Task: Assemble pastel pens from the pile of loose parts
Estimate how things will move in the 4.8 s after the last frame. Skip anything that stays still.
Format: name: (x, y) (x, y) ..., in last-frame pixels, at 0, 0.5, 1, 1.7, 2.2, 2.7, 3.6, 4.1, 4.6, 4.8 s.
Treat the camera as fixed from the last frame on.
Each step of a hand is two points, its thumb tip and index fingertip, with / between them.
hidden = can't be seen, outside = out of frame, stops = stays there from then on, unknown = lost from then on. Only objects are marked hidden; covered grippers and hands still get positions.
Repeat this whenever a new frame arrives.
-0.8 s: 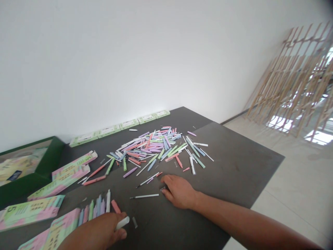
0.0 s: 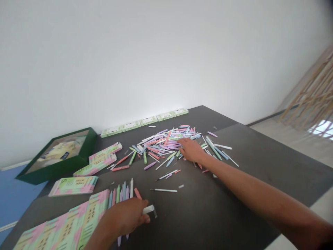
white pen barrel: (148, 210) (144, 210) (145, 211) (144, 212) (144, 212) (145, 214) (139, 202) (139, 202) (142, 204) (143, 205)
left hand: (144, 221)/(146, 213) (142, 221)/(145, 207) (141, 222)/(146, 209) (139, 221)/(145, 205) (139, 222)/(146, 207) (141, 223)/(147, 208) (139, 211)/(142, 205) (140, 213)/(142, 207) (141, 217)/(143, 206) (142, 217)/(143, 207)
right hand: (179, 149)/(177, 143) (181, 145)/(177, 142) (187, 144)/(184, 143) (177, 147)/(173, 142) (187, 147)/(184, 146) (183, 145)/(179, 142) (184, 153)/(180, 150) (177, 163)/(173, 159) (172, 165)/(167, 162) (167, 166)/(161, 162)

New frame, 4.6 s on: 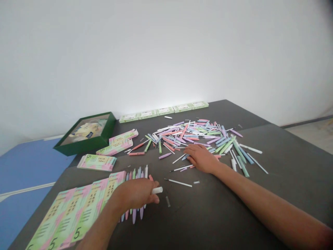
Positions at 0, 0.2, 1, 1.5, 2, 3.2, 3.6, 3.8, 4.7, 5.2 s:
white pen barrel: (157, 190) (157, 192) (160, 195) (162, 194) (159, 192) (156, 193) (157, 195) stops
small white pen plunger: (127, 151) (127, 151) (127, 151) (127, 151) (127, 151) (127, 151) (127, 151) (127, 151) (202, 185) (201, 184)
left hand: (155, 202)/(157, 192) (156, 202)/(157, 193) (157, 208)/(157, 198) (159, 206)/(157, 196) (157, 204)/(156, 192) (156, 207)/(156, 204) (156, 209)/(158, 202) stops
right hand: (188, 159)/(183, 155) (182, 158)/(176, 153) (167, 158)/(165, 155) (141, 149)/(142, 148) (129, 152)/(128, 150) (206, 176)/(205, 177) (197, 181)/(195, 179) (201, 183)/(200, 182) (210, 183)/(210, 185) (206, 183)/(207, 185)

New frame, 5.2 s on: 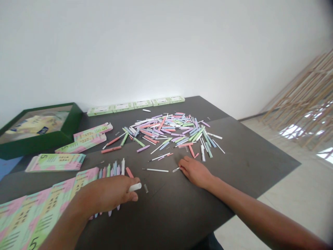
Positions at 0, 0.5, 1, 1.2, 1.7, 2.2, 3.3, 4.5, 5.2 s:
white pen barrel: (135, 187) (134, 189) (135, 189) (134, 190) (135, 191) (134, 192) (134, 194) (135, 198) (135, 199)
left hand: (134, 198)/(137, 192) (134, 199)/(139, 186) (134, 199)/(138, 183) (134, 200)/(138, 184) (133, 201)/(138, 189) (132, 202)/(140, 189) (133, 203)/(140, 188) (133, 207)/(141, 190) (133, 207)/(141, 190)
right hand: (181, 168)/(182, 169) (181, 168)/(181, 170) (180, 168)/(181, 170) (181, 168)/(181, 170) (184, 167)/(181, 167) (182, 168)/(182, 169) (182, 168)/(182, 169) (180, 172)/(176, 169) (174, 172)/(174, 173)

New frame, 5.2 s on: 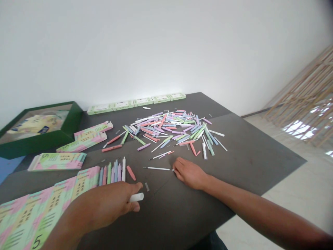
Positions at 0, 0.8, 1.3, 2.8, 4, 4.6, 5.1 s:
white pen barrel: (136, 198) (134, 199) (133, 200) (142, 182) (136, 178) (124, 170) (139, 156)
small white pen plunger: (174, 170) (185, 155) (185, 156) (148, 178) (143, 174) hidden hidden
left hand: (134, 206)/(142, 189) (132, 207)/(140, 190) (131, 207)/(138, 191) (141, 196)/(143, 184) (137, 190)/(136, 189) unknown
right hand: (176, 171)/(175, 171) (186, 152)/(182, 148) (186, 152)/(183, 151) (150, 182)/(140, 180) (137, 182)/(133, 179) (124, 163)/(125, 163) (139, 142)/(142, 142)

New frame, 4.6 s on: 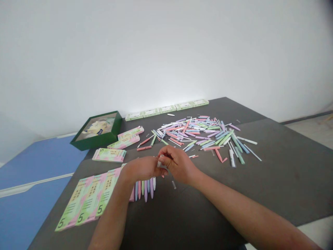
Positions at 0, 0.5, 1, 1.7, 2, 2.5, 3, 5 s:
white pen barrel: (160, 164) (171, 154) (181, 149) (188, 139) (190, 138) (189, 142) (187, 156) (158, 172)
right hand: (160, 158)/(160, 159) (171, 142)/(172, 143) (182, 138)/(185, 136) (189, 127)/(191, 129) (190, 128)/(191, 132) (191, 131)/(192, 132) (185, 163)/(181, 158) unknown

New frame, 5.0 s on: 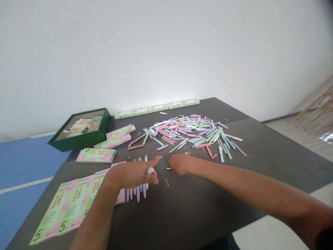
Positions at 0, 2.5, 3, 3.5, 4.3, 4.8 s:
white pen barrel: (150, 171) hidden hidden hidden (164, 165) (165, 165)
white ink refill: hidden (163, 169) (164, 168) (170, 163) (172, 158) (174, 159)

